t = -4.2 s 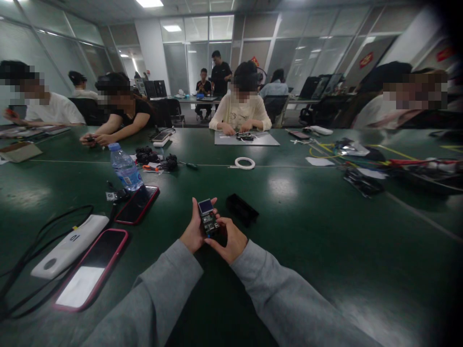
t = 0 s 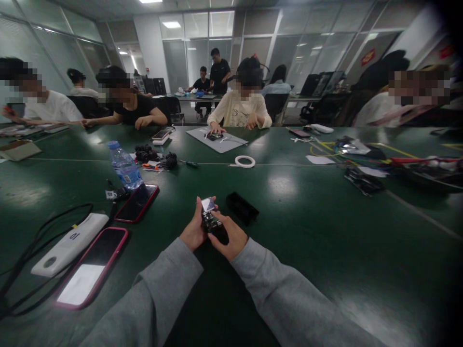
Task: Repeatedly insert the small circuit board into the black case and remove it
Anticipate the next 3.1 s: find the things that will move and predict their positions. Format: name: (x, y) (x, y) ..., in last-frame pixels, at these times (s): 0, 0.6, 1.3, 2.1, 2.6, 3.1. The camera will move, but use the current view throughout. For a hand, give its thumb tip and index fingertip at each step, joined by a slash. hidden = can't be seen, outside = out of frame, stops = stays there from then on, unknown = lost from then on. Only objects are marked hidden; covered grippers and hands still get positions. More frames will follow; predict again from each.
black plastic case: (242, 207) (242, 207) (242, 207) (255, 204) (316, 212) (426, 225)
right hand: (213, 235)/(213, 213) (212, 235)/(210, 214) (218, 227)/(224, 209) (258, 212)/(266, 198) unknown

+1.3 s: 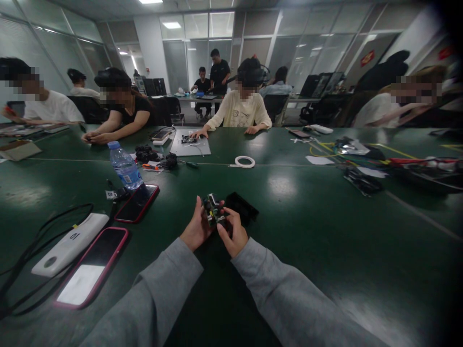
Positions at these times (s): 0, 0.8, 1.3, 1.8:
black plastic case: (242, 207) (255, 205) (316, 212) (425, 225)
left hand: (201, 198)/(221, 201) (194, 199)/(211, 198) stops
right hand: (219, 227)/(225, 209) (259, 212)/(266, 198) unknown

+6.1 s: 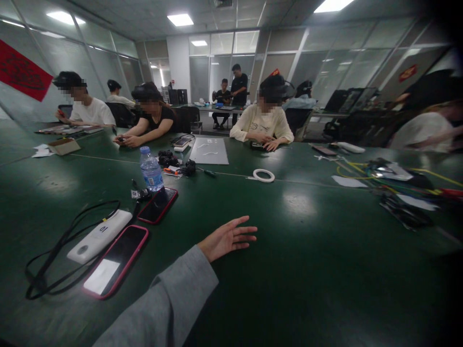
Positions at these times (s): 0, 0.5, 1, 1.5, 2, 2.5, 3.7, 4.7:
small circuit board with screen: hidden hidden hidden (244, 225) (250, 237) (251, 234) stops
black plastic case: hidden hidden (326, 232) (247, 228) (250, 235) stops
left hand: (237, 222)/(249, 218) (236, 223)/(248, 218) (239, 224)/(247, 218) (248, 235)/(247, 224) (255, 242)/(251, 227) (254, 237)/(249, 232) stops

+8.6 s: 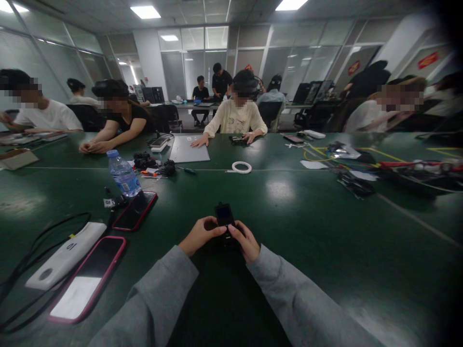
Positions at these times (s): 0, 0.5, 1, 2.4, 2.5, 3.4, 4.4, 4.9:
small circuit board with screen: (226, 224) (226, 223) (225, 223) (212, 222) (213, 222) (217, 224) stops
black plastic case: (226, 226) (226, 225) (225, 225) (211, 226) (212, 226) stops
left hand: (225, 229)/(225, 222) (225, 228)/(225, 221) (224, 226)/(225, 219) (199, 209)/(220, 219) stops
right hand: (231, 226)/(230, 230) (231, 225)/(229, 228) (230, 225)/(229, 227) (213, 248)/(219, 224) (211, 248)/(217, 224) (219, 243)/(222, 227) stops

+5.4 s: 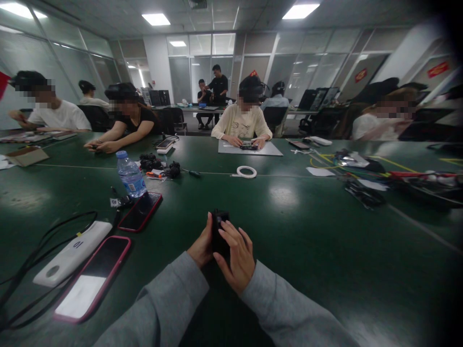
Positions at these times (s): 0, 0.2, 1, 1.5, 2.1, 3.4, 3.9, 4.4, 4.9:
small circuit board with screen: (222, 225) (223, 226) (212, 224) (212, 227) (210, 226) (209, 227) (209, 227) (211, 228) (213, 226)
black plastic case: (221, 232) (222, 233) (232, 223) (229, 225) (231, 223) (233, 223) (233, 223) (233, 226) (240, 224)
left hand: (209, 214)/(230, 223) (209, 215)/(230, 223) (202, 213)/(222, 214) (203, 213)/(222, 217) (199, 212)/(217, 214) (199, 212)/(218, 211) (199, 212)/(217, 211) (200, 211)/(218, 212) (202, 212)/(219, 215)
right hand: (220, 253)/(221, 233) (220, 253)/(226, 233) (237, 241)/(243, 222) (241, 228)/(237, 219) (231, 236)/(236, 221) (239, 230)/(239, 225) (235, 233)/(236, 223) (226, 242)/(233, 223) (241, 232)/(248, 221)

